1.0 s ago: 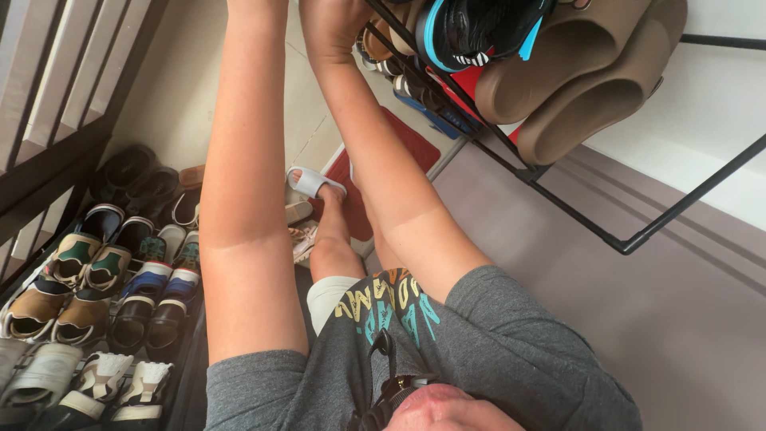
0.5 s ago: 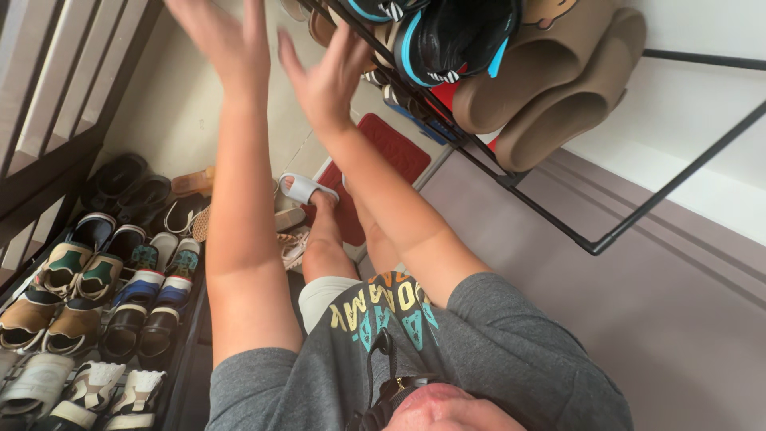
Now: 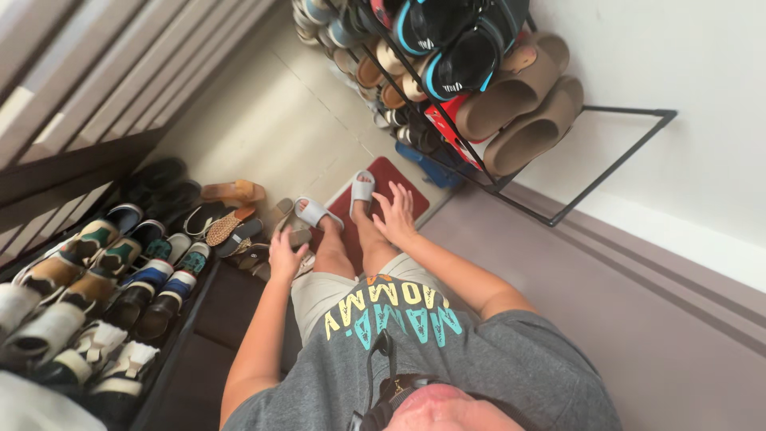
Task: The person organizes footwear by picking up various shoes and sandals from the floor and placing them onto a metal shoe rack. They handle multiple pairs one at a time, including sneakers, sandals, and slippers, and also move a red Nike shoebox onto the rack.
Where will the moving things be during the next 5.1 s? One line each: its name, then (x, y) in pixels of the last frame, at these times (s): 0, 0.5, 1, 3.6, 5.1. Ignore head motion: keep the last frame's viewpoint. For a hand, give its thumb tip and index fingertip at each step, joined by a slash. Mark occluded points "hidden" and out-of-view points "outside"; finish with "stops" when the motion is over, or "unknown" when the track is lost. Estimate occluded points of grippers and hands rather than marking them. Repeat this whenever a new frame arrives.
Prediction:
left hand: (308, 245)/(289, 224) (239, 281)/(231, 277) (287, 336)/(272, 346) outside outside
right hand: (374, 216)/(375, 193) (329, 216)/(322, 192) (305, 210)/(277, 197) unknown

